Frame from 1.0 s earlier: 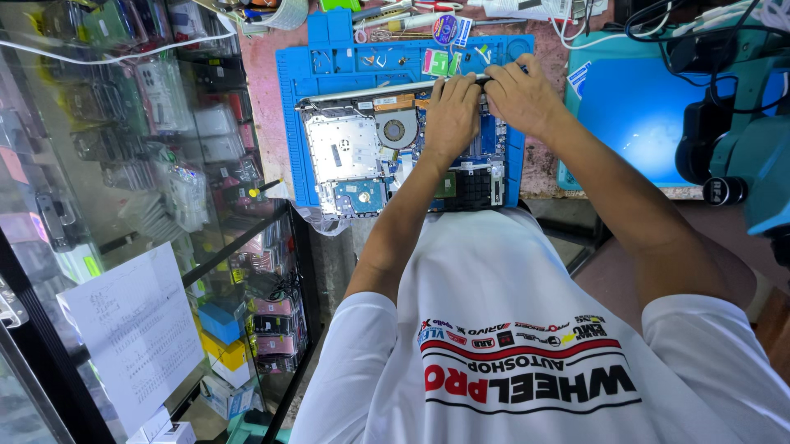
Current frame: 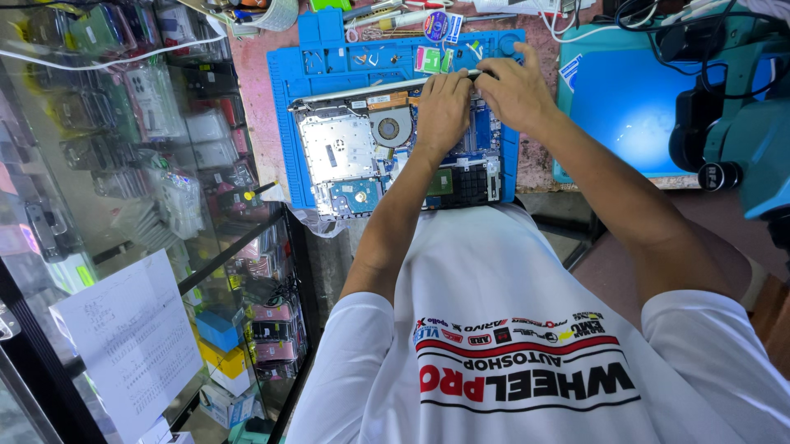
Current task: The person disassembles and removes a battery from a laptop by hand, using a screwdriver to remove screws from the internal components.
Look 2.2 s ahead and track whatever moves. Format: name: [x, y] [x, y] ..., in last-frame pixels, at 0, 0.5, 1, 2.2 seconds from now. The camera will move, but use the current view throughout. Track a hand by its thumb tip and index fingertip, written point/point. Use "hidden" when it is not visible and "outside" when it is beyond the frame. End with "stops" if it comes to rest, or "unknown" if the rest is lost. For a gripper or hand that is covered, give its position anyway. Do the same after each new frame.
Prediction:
left hand: [467, 92]/[468, 81] [471, 93]/[471, 83] [467, 105]/[467, 78] [481, 103]/[475, 88]

